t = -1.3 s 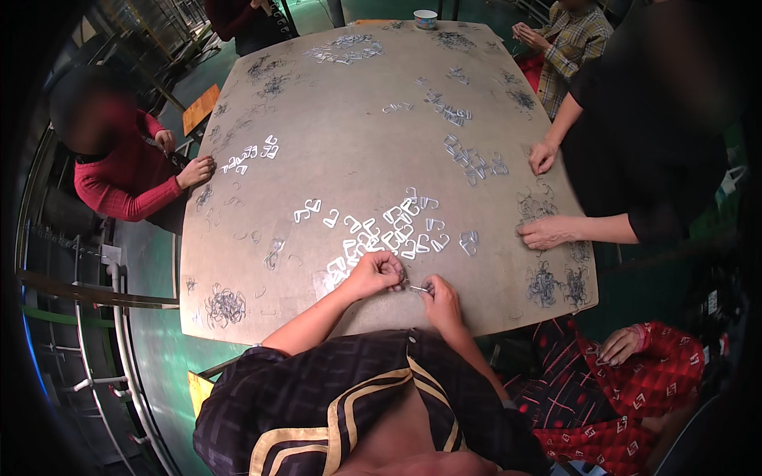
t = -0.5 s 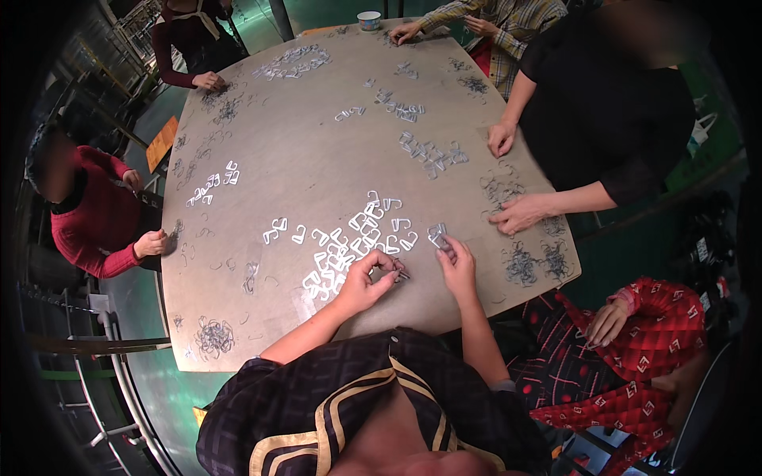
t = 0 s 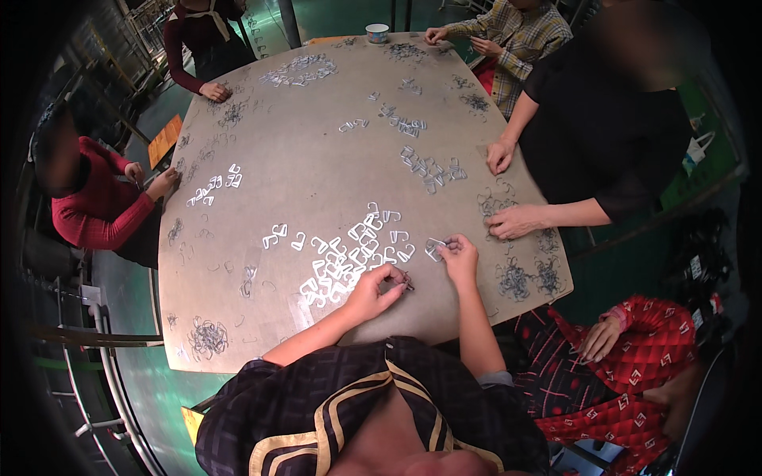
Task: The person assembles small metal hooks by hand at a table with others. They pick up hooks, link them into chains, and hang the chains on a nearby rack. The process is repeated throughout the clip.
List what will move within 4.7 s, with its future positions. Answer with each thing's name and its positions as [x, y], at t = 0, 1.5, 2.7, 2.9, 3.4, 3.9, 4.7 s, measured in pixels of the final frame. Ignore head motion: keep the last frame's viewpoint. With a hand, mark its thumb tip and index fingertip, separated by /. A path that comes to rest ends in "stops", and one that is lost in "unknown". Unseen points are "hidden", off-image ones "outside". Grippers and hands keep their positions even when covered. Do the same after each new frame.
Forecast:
chain of linked metal hooks: [407, 283] [468, 264] [458, 278] [459, 280] [412, 278] [394, 281] [378, 270]
left hand: [402, 287]/[399, 282] [355, 242]/[331, 226] [272, 271]/[270, 268] [289, 271]/[289, 272] [314, 263]/[313, 260] [382, 285]/[375, 281] [379, 273]/[373, 270]
right hand: [437, 248]/[443, 242] [476, 261]/[482, 258] [473, 281]/[478, 274] [467, 285]/[472, 277] [411, 281]/[423, 260] [397, 289]/[407, 270] [420, 246]/[422, 244]

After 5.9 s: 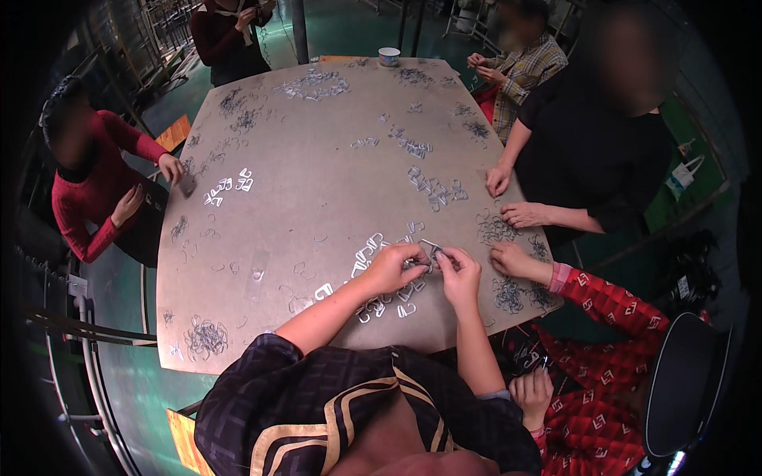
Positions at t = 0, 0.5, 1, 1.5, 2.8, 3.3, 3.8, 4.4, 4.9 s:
chain of linked metal hooks: [427, 255] [465, 264] [436, 257] [415, 257] [411, 266] [438, 251] [458, 256] [434, 249] [417, 248]
left hand: [423, 268]/[422, 259] [434, 278]/[435, 259] [322, 242]/[321, 243] [406, 258]/[403, 252] [408, 268]/[408, 263] [432, 268]/[433, 261] [295, 266]/[296, 267] [379, 254]/[375, 250] [410, 248]/[407, 243]
right hand: [440, 255]/[441, 252] [479, 263]/[478, 259] [444, 255]/[445, 252] [421, 262]/[423, 255] [445, 256]/[449, 246] [447, 256]/[451, 241] [466, 256]/[472, 240] [444, 253]/[457, 226] [441, 257]/[452, 237]

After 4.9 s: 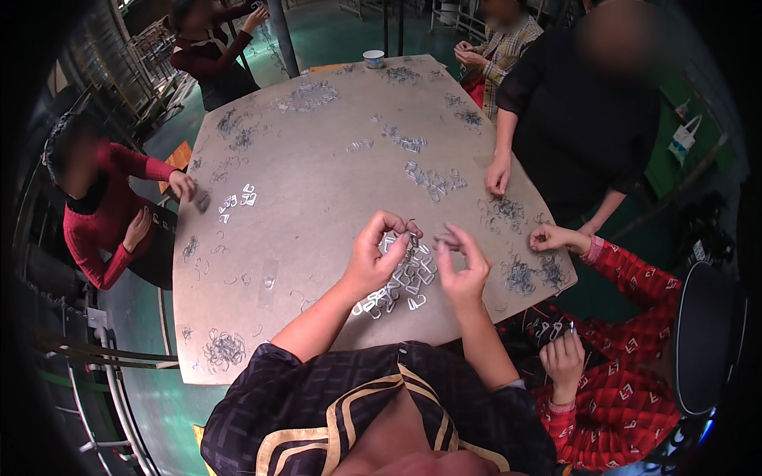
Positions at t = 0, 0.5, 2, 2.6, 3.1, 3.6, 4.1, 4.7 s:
chain of linked metal hooks: [412, 237] [387, 234] [428, 233] [421, 236] [420, 235] [420, 239] [395, 249] [435, 256]
silver metal hook: hidden hidden hidden hidden hidden [439, 273] [431, 266] [446, 234]
left hand: [406, 237]/[402, 233] [383, 229]/[380, 226] [324, 269]/[323, 268] [414, 235]/[411, 233] [415, 228]/[415, 227] [414, 240]/[413, 233] [390, 243]/[388, 238] [434, 263]/[431, 258]
right hand: [439, 244]/[447, 223] [428, 256]/[435, 245] [443, 231]/[452, 203] [427, 245]/[436, 212] [422, 245]/[432, 213] [447, 242]/[460, 215] [429, 275]/[432, 261] [458, 237]/[460, 230]

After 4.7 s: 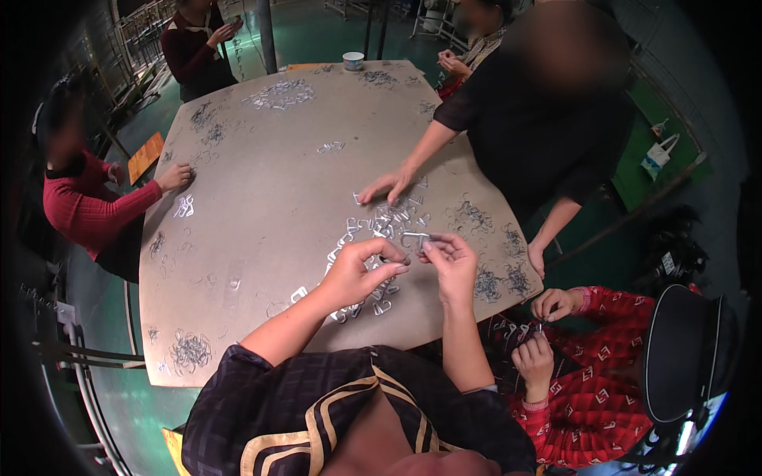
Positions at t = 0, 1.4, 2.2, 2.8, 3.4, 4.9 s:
chain of linked metal hooks: [402, 262] [449, 394] [425, 400] [414, 377] [418, 382] [407, 384]
left hand: [402, 269]/[398, 264] [325, 306]/[310, 282] [260, 313]/[260, 314] [274, 303]/[273, 300] [414, 378]/[413, 372] [403, 389]/[404, 385]
right hand: [426, 243]/[428, 236] [489, 405]/[504, 399] [448, 409]/[454, 403] [423, 383]/[434, 374] [425, 388]/[441, 377] [404, 314]/[407, 306]

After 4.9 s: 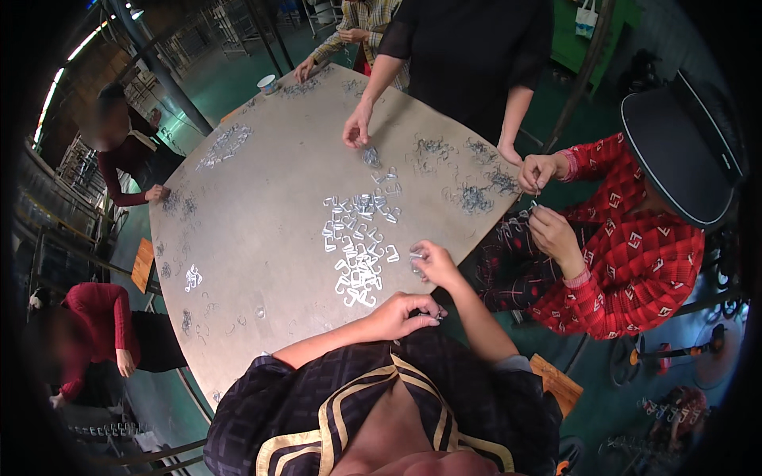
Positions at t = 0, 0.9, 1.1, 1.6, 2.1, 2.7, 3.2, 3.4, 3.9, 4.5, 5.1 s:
chain of linked metal hooks: [437, 315] [459, 307] [458, 308] [453, 300] [462, 300] [462, 299] [460, 302] [459, 300] [461, 306] [462, 312] [457, 285]
left hand: [435, 322]/[435, 317] [457, 325]/[456, 318] [453, 326]/[453, 320] [425, 283]/[426, 277] [411, 239]/[401, 215] [390, 229]/[380, 209] [390, 245]/[370, 224] [376, 267]/[355, 239] [407, 282]/[392, 248] [385, 198]/[384, 197] [418, 179]/[416, 175]
right hand: [412, 261]/[412, 253] [469, 312]/[472, 309] [467, 312]/[469, 312] [470, 301]/[472, 299] [477, 300]/[481, 298] [475, 299]/[479, 296] [475, 302]/[478, 299] [473, 302]/[476, 299] [477, 307]/[479, 305] [474, 315]/[477, 311] [466, 293]/[469, 289]

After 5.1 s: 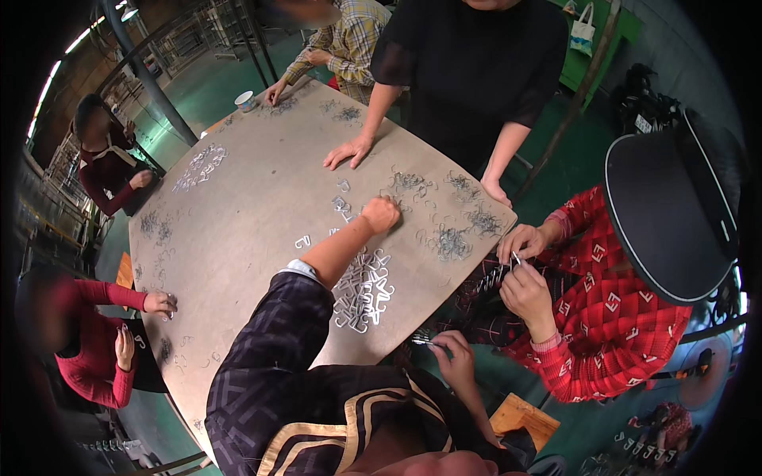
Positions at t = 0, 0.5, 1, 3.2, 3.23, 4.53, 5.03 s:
chain of linked metal hooks: [423, 338] [426, 357] [412, 360] [416, 353] [415, 353] [422, 344] [423, 332]
left hand: [391, 217]/[389, 212] [424, 354]/[423, 349] [410, 355]/[409, 351] [411, 366]/[410, 361] [411, 366]/[409, 361] [396, 224]/[403, 214] [393, 224]/[396, 220]
right hand: [432, 346]/[435, 342] [434, 359]/[438, 354] [420, 364]/[424, 359] [420, 353]/[420, 346] [420, 355]/[420, 348] [432, 346]/[433, 342] [431, 333]/[432, 330]

